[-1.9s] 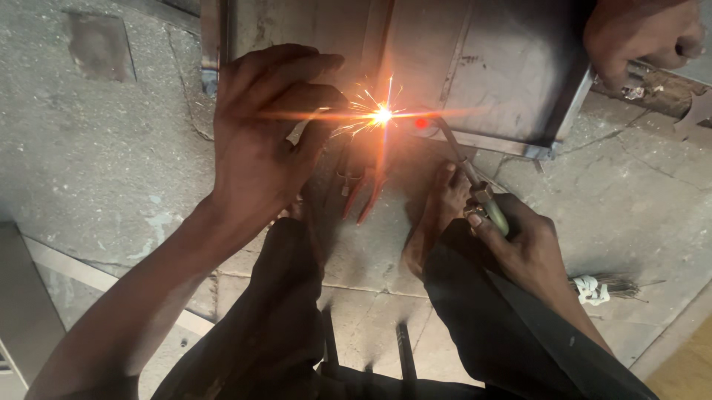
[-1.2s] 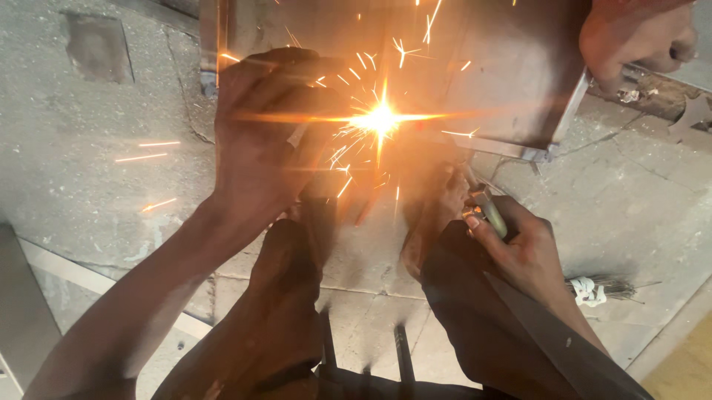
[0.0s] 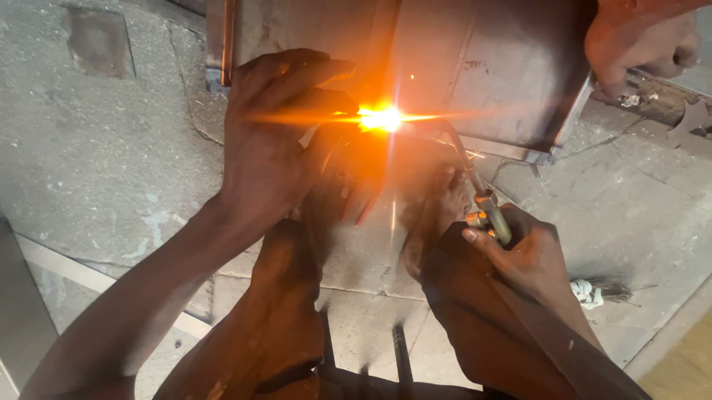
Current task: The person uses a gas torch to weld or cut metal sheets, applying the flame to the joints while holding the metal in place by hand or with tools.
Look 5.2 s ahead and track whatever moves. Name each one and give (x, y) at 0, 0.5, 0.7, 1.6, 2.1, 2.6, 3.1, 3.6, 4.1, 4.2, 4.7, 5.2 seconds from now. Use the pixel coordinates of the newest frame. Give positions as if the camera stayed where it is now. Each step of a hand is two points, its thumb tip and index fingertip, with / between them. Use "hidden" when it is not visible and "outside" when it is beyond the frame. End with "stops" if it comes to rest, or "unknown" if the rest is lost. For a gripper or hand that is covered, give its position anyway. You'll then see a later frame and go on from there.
left hand: (339, 117)/(344, 106) (340, 112)/(343, 111) (342, 114)/(345, 110) (338, 114)/(337, 96) (340, 123)/(342, 101) (338, 107)/(340, 107) (337, 110)/(336, 91) (344, 113)/(348, 106) (330, 113)/(344, 99) (326, 112)/(346, 103) stops
right hand: (469, 233)/(479, 222) (470, 232)/(484, 215) (468, 231)/(482, 221) (469, 231)/(475, 207) (469, 232)/(479, 204) (468, 233)/(478, 205) (467, 232)/(478, 203) (464, 234)/(474, 212) (462, 232)/(472, 208) (462, 233)/(474, 211) (461, 232)/(471, 206) (460, 233)/(470, 207)

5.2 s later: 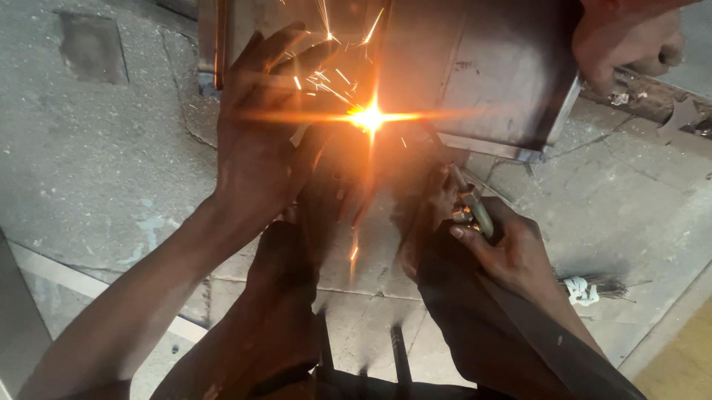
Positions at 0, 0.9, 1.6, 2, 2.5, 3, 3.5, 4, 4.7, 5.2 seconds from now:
gas welding torch: (468, 192) (469, 194) (464, 195) (463, 196) (462, 196) (469, 194) (510, 188) (536, 177) hidden hidden
short filler rod stub: hidden hidden hidden hidden hidden hidden (212, 151) (173, 153) stops
left hand: (334, 116)/(345, 106) (335, 110)/(341, 103) (337, 112)/(345, 105) (336, 112)/(347, 106) (337, 111)/(344, 105) (295, 126)/(294, 113) (214, 172)/(207, 161) (306, 156)/(297, 158) outside outside
right hand: (457, 231)/(466, 205) (454, 232)/(467, 206) (452, 232)/(463, 211) (451, 234)/(463, 209) (450, 235)/(462, 207) (457, 236)/(470, 205) (489, 228)/(500, 206) (509, 214)/(519, 196) (558, 209)/(570, 185) (525, 237)/(535, 214)

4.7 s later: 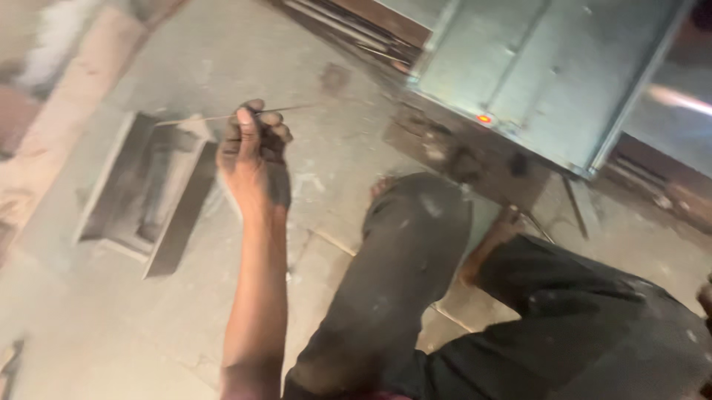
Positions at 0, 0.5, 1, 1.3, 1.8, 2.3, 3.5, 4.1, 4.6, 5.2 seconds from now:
gas welding torch: hidden hidden outside outside outside (696, 300) (676, 304) (680, 309) (686, 300) (679, 303)
long hooked filler rod: (231, 117) (237, 126) (225, 127) (255, 99) (459, 56) (532, 163) (549, 202) (541, 205) (539, 201) (547, 195)
left hand: (245, 117)/(259, 110) (243, 125)/(263, 121) (236, 137)/(239, 126) (253, 88)/(278, 85) (475, 52)/(462, 49) (573, 162)/(586, 156) (575, 204)/(590, 195) (566, 202)/(587, 192) (569, 199)/(586, 190) (575, 194)/(593, 182)
right hand: (656, 270)/(670, 260) (622, 285)/(634, 273) outside outside (704, 326)/outside (677, 323)/(686, 311) (657, 320)/(675, 313) (660, 325)/(683, 324) (664, 318)/(682, 303) (659, 322)/(674, 306)

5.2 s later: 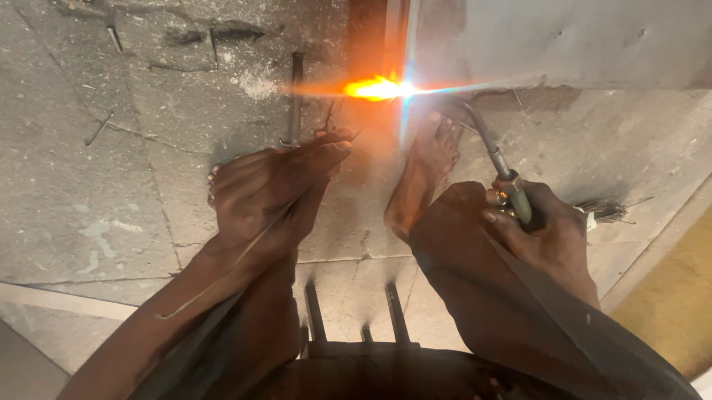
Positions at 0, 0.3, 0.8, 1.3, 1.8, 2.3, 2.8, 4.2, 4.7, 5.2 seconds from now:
left hand: (333, 160)/(342, 149) (332, 164)/(340, 156) (333, 165)/(340, 152) (330, 166)/(339, 155) (331, 166)/(338, 155) (329, 164)/(340, 151) (325, 164)/(329, 164) (333, 161)/(340, 147) stops
right hand: (489, 212)/(502, 184) (492, 209)/(506, 179) (492, 201)/(505, 175) (492, 201)/(505, 178) (489, 201)/(499, 179) (490, 204)/(499, 178) (487, 206)/(497, 181) (513, 197)/(507, 183) (484, 212)/(501, 178) (482, 212)/(495, 185)

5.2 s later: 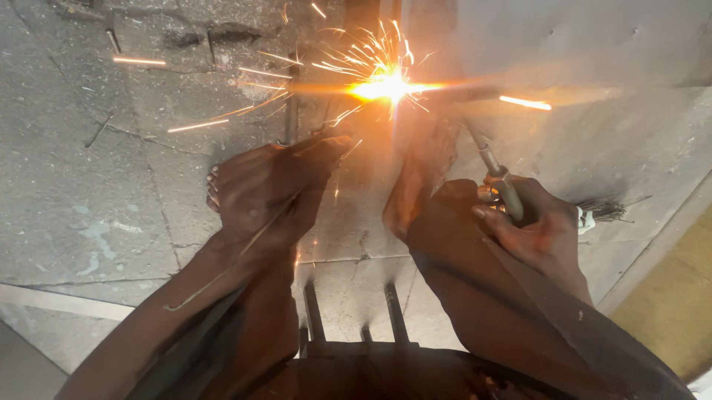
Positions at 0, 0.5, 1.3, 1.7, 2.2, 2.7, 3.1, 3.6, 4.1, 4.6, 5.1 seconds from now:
long hooked filler rod: (281, 209) (286, 204) (283, 210) (282, 213) (265, 214) (265, 209) (261, 202) stops
left hand: (330, 157)/(341, 146) (327, 160)/(332, 148) (331, 156)/(338, 151) (326, 161)/(333, 164) (318, 153)/(325, 142) (317, 156)/(321, 148) (309, 154)/(313, 143) (322, 146)/(323, 136) (318, 147)/(322, 137) (312, 146)/(319, 135) (321, 153)/(324, 137)
right hand: (481, 210)/(493, 183) (481, 207)/(497, 179) (481, 210)/(496, 183) (481, 210)/(497, 179) (482, 200)/(498, 177) (479, 194)/(498, 171) (487, 195)/(502, 177) (479, 200)/(493, 177) (478, 198)/(495, 176) stops

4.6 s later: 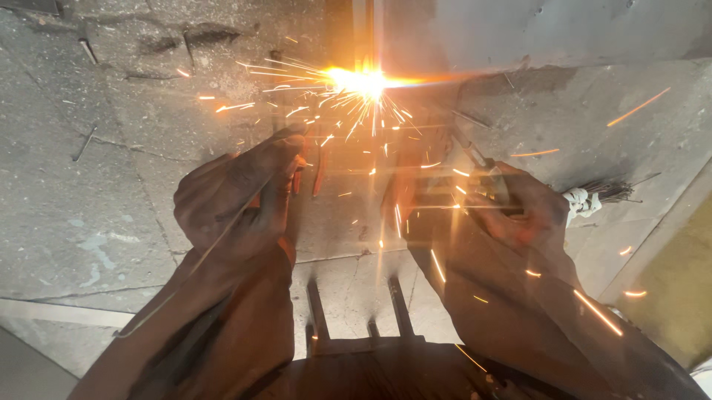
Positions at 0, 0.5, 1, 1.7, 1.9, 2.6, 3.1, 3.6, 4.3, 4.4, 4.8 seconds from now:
gas welding torch: (486, 167) (482, 167) (478, 165) (479, 163) (483, 164) (480, 163) (475, 164) (599, 140) outside (666, 101) (463, 67)
long hooked filler rod: (239, 213) (241, 211) (241, 208) (242, 205) (237, 205) (234, 200) (232, 204) (175, 200) (41, 183) (15, 180) (113, 288)
left hand: (286, 152)/(289, 140) (295, 158)/(294, 142) (290, 158)/(290, 143) (294, 155)/(298, 141) (293, 153)/(291, 139) (282, 156)/(284, 133) (283, 151)/(285, 137) (254, 127)/(254, 109) (53, 175)/(62, 137) (12, 198)/(29, 151) (143, 199)/(133, 193)
right hand: (470, 195)/(490, 166) (465, 192)/(482, 166) (462, 193)/(478, 165) (462, 192)/(482, 161) (464, 191)/(484, 161) (463, 192)/(481, 164) (458, 193)/(476, 165) (566, 166)/(590, 150) (673, 128)/(694, 98) (637, 142)/(659, 106) (461, 130)/(481, 71)

